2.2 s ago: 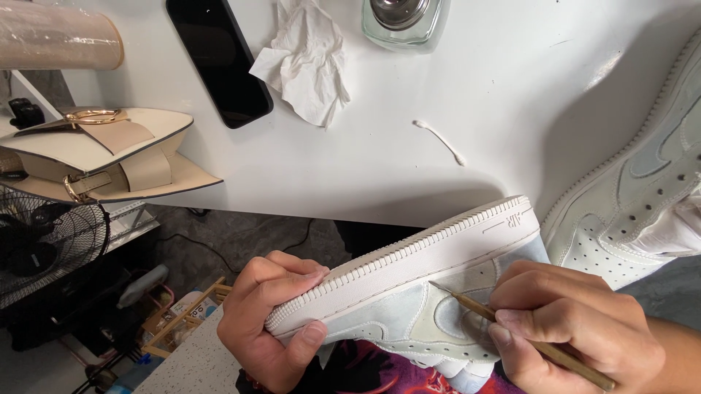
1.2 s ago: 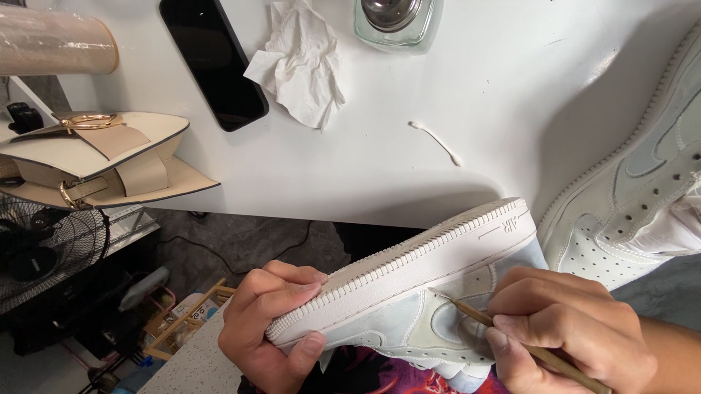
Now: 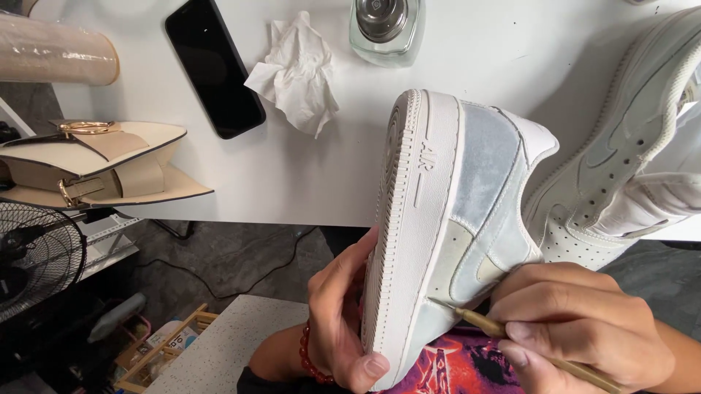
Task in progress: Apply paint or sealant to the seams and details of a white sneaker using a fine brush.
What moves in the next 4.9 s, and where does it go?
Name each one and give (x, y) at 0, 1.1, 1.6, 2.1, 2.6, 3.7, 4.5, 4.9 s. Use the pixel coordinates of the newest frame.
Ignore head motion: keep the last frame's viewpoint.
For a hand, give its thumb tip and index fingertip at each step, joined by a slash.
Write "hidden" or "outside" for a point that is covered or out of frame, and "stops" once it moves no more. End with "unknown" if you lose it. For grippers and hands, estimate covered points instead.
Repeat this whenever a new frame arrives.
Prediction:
white and pale blue sneaker: (451, 232) (456, 224) (458, 225) (460, 222) (458, 220) (456, 222) (456, 222) (449, 214)
fine brush with olive-gold handle: (530, 344) (525, 327) (532, 327) (529, 325) (534, 322) (518, 312) (518, 309) (508, 282)
left hand: (378, 351)/(370, 225) (384, 343)/(375, 223) (389, 339)/(376, 221) (385, 337)/(377, 219) (383, 336)/(381, 220) (385, 325)/(386, 210) (387, 320)/(387, 209) (390, 295)/(393, 206)
right hand: (506, 336)/(531, 333) (499, 322)/(530, 324) (518, 331)/(546, 327) (513, 327)/(537, 322) (517, 324)/(534, 315) (503, 311)/(523, 303) (499, 301)/(526, 303) (498, 271)/(515, 272)

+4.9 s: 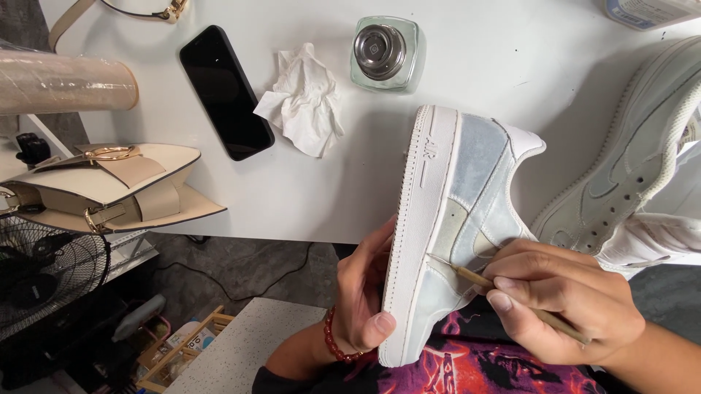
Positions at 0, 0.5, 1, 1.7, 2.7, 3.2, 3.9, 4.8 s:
white and pale blue sneaker: (451, 224) (442, 223) (442, 213) stops
fine brush with olive-gold handle: (508, 298) (505, 272) (507, 267) (511, 282) (490, 282) (488, 284) (491, 282) (490, 267)
left hand: (390, 310)/(395, 217) (405, 275)/(392, 240) (407, 269)/(401, 273) (397, 250)/(392, 245) (407, 219)/(405, 201) (406, 222)/(404, 211) stops
right hand: (498, 287)/(515, 288) (499, 271)/(506, 264) (495, 266)/(509, 255) (495, 271)/(508, 264) (473, 270)/(489, 273) (471, 272)/(486, 275) (472, 273)/(485, 273) (473, 265)/(484, 261)

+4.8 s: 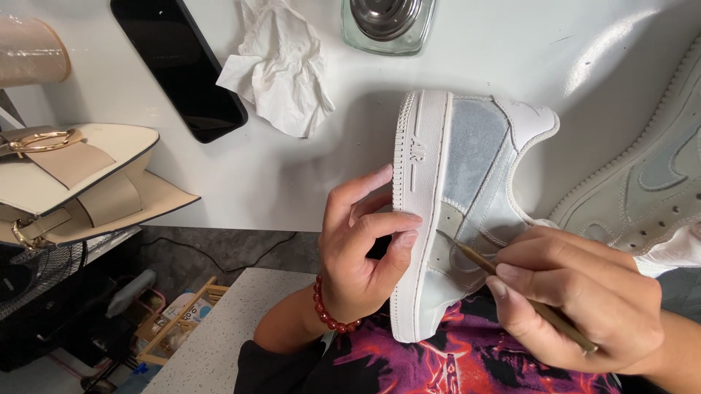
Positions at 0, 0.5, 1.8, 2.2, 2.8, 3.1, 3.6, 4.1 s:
white and pale blue sneaker: (458, 210) (458, 214) (446, 207) (446, 207) (458, 197) stops
fine brush with olive-gold handle: (517, 289) (515, 310) (572, 303) (569, 311) (509, 294) (510, 291) (505, 288) (505, 286)
left hand: (411, 227)/(412, 218) (408, 233)/(415, 222) (412, 267)/(407, 273) (404, 252)/(400, 243) (395, 207)/(375, 203) (405, 210)/(393, 200) (408, 212)/(397, 204) (409, 212)/(399, 204)
right hand: (495, 285)/(510, 281) (493, 296)/(507, 296) (541, 291)/(562, 285) (537, 296)/(558, 293) (486, 282)/(500, 282) (488, 278)/(503, 276) (480, 273)/(499, 276) (483, 273)/(503, 274)

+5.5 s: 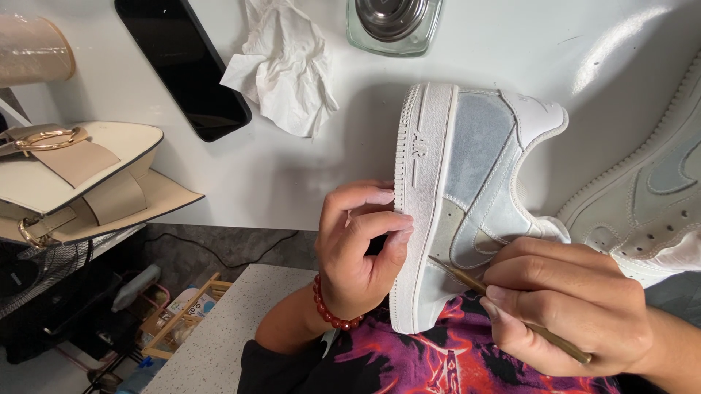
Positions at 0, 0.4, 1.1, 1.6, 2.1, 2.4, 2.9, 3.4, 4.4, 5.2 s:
fine brush with olive-gold handle: (510, 306) (518, 306) (513, 303) (513, 304) (550, 297) (575, 290) (582, 289) (548, 304) (507, 292) (509, 293)
left hand: (411, 223)/(402, 216) (410, 223)/(402, 218) (410, 225)/(404, 216) (412, 226)/(405, 217) (424, 260)/(421, 243) (422, 255)/(415, 256) (426, 247)/(419, 240) (415, 240)/(409, 225) (413, 242)/(416, 237) (416, 245)/(420, 238)
right hand: (488, 292)/(500, 290) (495, 295)/(508, 293) (490, 289)/(507, 292) (490, 286)/(509, 291) (527, 282)/(542, 282) (555, 281)/(577, 276) (561, 279)/(586, 273) (522, 287)/(542, 285) (484, 281)/(504, 282) (486, 281)/(507, 285)

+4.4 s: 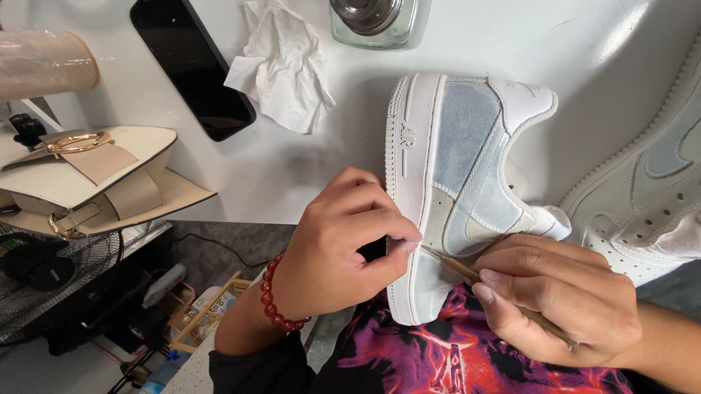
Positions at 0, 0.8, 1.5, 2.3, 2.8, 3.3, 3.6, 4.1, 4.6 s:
fine brush with olive-gold handle: (499, 292) (501, 293) (501, 294) (500, 292) (543, 296) (565, 306) (565, 300) (570, 289) (571, 293)
left hand: (410, 242)/(411, 237) (413, 244)/(415, 237) (412, 245)/(414, 238) (413, 245)/(415, 236) (407, 257)/(414, 247) (421, 264)/(399, 253) (416, 239)/(395, 235) (420, 242)/(398, 238) (410, 250)/(397, 245)
right hand: (478, 281)/(497, 282) (479, 281)/(500, 285) (483, 282)/(500, 286) (482, 280)/(499, 283) (526, 284)/(534, 283) (556, 293)/(566, 290) (557, 291)/(567, 287) (561, 284)/(572, 277) (561, 286)/(573, 279)

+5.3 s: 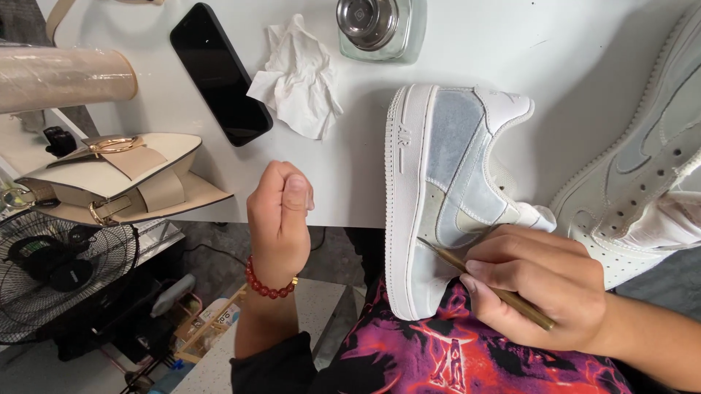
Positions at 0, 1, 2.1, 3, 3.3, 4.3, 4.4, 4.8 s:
white and pale blue sneaker: (449, 197) (450, 209) (412, 214) (418, 214) (422, 211) (358, 205) (354, 202) (343, 204)
fine brush with olive-gold handle: (486, 280) (501, 321) (481, 359) (491, 352) (498, 367) (502, 334) (504, 350) outside
left hand: (300, 177)/(309, 196) (396, 245)/(366, 162) (375, 283)/(336, 176) (375, 263)/(345, 166) (369, 250)/(350, 161) (296, 198)/(360, 168) (300, 193)/(355, 169) (305, 184)/(375, 133)
right hand: (468, 275)/(483, 272) (486, 313)/(495, 299) (445, 334)/(466, 335) (451, 329)/(457, 326) (465, 344)/(465, 343) (444, 318)/(447, 308) (442, 334)/(445, 324) (409, 359)/(426, 374)

